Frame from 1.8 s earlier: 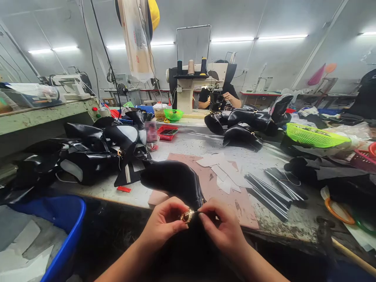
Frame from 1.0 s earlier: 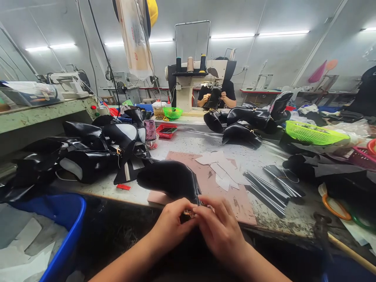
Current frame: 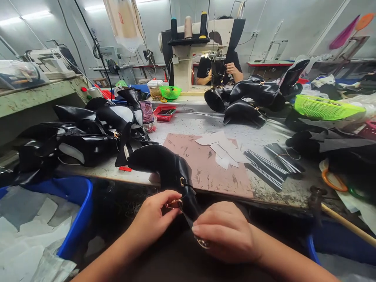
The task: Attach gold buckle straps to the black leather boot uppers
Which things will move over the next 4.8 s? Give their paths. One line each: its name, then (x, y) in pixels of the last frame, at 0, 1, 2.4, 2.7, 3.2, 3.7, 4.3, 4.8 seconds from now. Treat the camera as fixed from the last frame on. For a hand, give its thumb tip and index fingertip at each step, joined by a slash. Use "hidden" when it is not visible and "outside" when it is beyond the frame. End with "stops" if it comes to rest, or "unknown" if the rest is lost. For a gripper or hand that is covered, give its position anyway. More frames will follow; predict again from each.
black leather boot upper: (170, 171) (165, 168) (175, 177) (177, 175) (177, 173) (177, 170) (176, 166) (178, 164)
gold buckle strap: (183, 210) (172, 192) (185, 202) (187, 200) (189, 203) (193, 200) hidden hidden
left hand: (176, 208)/(183, 199) (175, 202)/(167, 195) (179, 206)/(175, 201) (182, 201)/(176, 198) (187, 203)/(185, 201) (188, 208)/(196, 207) (192, 203)/(191, 203) (199, 201)/(203, 203)
right hand: (204, 239)/(194, 235) (185, 198)/(166, 187) (212, 206)/(210, 207) (205, 213)/(199, 219) (192, 202)/(193, 204) (191, 207)/(187, 194) (191, 199)/(190, 205) (201, 191)/(200, 198)

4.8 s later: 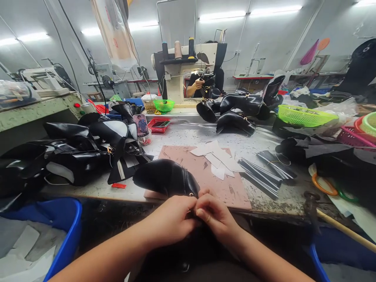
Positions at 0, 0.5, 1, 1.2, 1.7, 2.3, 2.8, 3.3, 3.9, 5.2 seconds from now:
gold buckle strap: hidden hidden (192, 208) (191, 207) (194, 207) (194, 212) (194, 209) (195, 216) (196, 211) (193, 204)
left hand: (198, 220)/(202, 221) (196, 224)/(201, 227) (201, 210)/(194, 221) (199, 204)/(193, 215) (198, 207)/(194, 214) (196, 219)/(194, 216) (198, 216)/(192, 218) (195, 221)/(194, 218) (197, 212)/(192, 221) (196, 206)/(192, 211)
right hand: (200, 210)/(199, 216) (199, 206)/(198, 213) (199, 219)/(203, 219) (199, 219)/(206, 220) (202, 218)/(201, 211) (203, 218)/(205, 219) (203, 219)/(195, 208) (200, 221)/(200, 214) (200, 216)/(198, 220) (196, 214)/(201, 216)

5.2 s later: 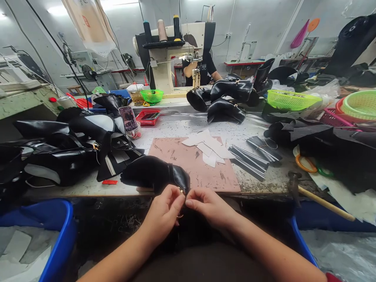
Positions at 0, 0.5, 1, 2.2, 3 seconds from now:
right hand: (185, 203)/(190, 205) (180, 206)/(191, 213) (184, 204)/(188, 208) (179, 206)/(189, 207) (175, 207)/(191, 208)

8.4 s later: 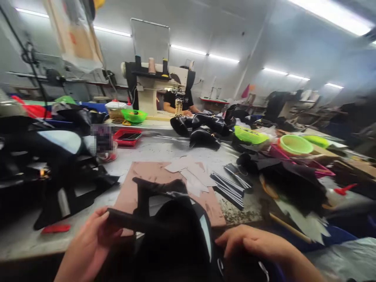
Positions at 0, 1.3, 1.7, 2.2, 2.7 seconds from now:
black leather boot upper: (169, 227) (152, 236) (152, 236) (157, 228) (162, 223)
left hand: (112, 217)/(108, 212) (120, 236)/(130, 217) (124, 219)/(129, 221) (131, 215)/(132, 214) (155, 221)/(155, 219)
right hand: (239, 240)/(226, 256) (170, 237)/(167, 216) (168, 249)/(167, 227) (175, 236)/(174, 228) (178, 233)/(175, 219)

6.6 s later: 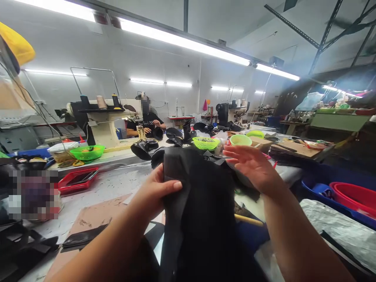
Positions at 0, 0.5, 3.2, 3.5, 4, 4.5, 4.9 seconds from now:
black leather boot upper: (88, 239) (88, 239) outside outside outside outside outside
black fabric lining piece: (197, 211) (203, 219) hidden hidden hidden hidden hidden
left hand: (187, 183)/(182, 168) (199, 172)/(193, 160) (83, 254)/(75, 265) (75, 269)/(81, 273) outside/(75, 278) outside outside/(66, 277)
right hand: (236, 166)/(228, 151) (205, 159)/(213, 159) (96, 257)/(82, 248) outside outside outside outside

